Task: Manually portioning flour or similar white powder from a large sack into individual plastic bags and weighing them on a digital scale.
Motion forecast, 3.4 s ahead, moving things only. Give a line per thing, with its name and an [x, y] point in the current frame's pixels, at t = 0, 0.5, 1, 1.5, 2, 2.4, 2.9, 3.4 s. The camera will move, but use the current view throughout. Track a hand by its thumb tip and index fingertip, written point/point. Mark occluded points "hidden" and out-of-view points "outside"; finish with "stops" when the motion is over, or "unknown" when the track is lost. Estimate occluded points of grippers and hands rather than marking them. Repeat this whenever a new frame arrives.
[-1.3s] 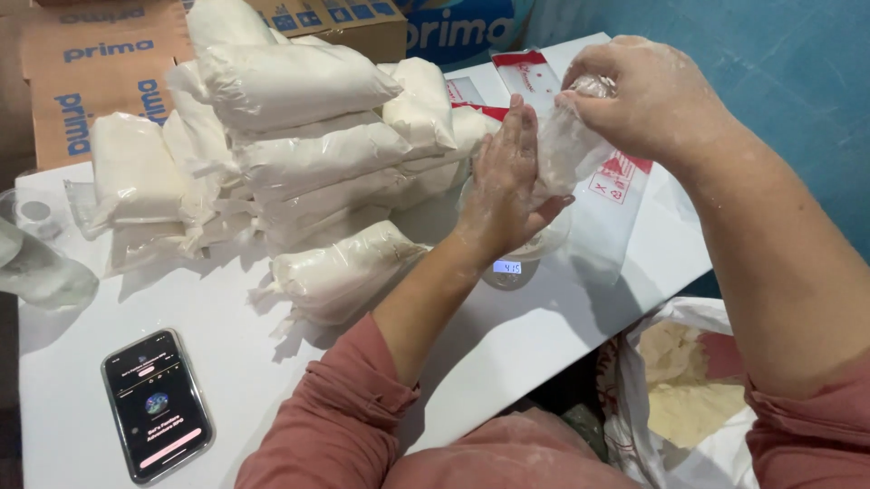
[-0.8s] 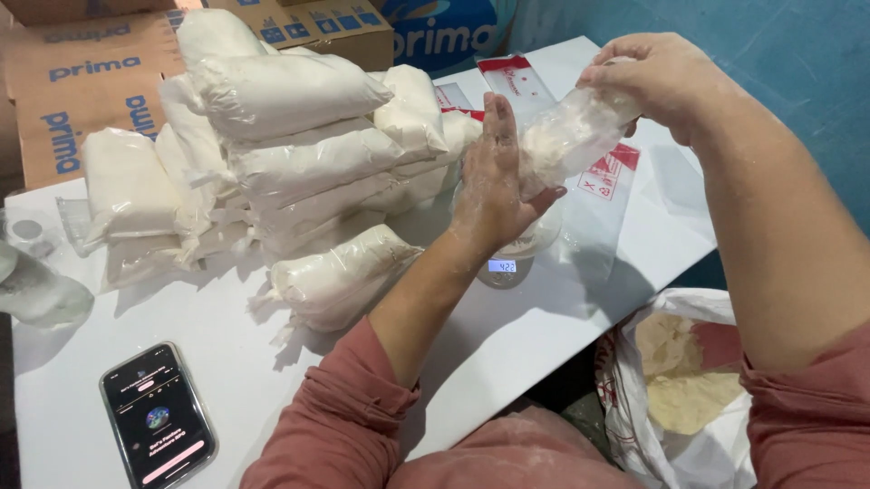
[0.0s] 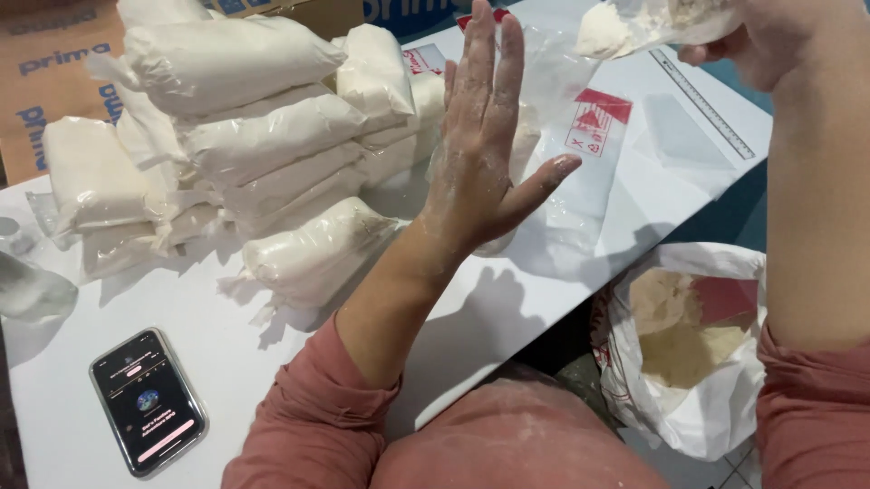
clear plastic flour scoop: [652, 24] [789, 196] hidden hidden hidden hidden hidden hidden
open clear plastic bag of flour: [525, 129] [525, 129] [525, 129] [525, 129] [525, 129] [525, 129] [513, 114] [615, 145]
left hand: [583, 156]/[506, 27] [774, 253]/[781, 139] [811, 295]/[824, 220] [791, 385]/[843, 295] [822, 215]/[830, 241] [686, 109]/[728, 28] [500, 17]/[503, 36] [627, 20]/[620, 32]
right hand: outside [816, 180]/[821, 163] [741, 293]/[753, 294] outside/[804, 248] [723, 284]/[784, 248] [669, 139]/[683, 95] [586, 25]/[594, 31] [704, 34]/[718, 45]

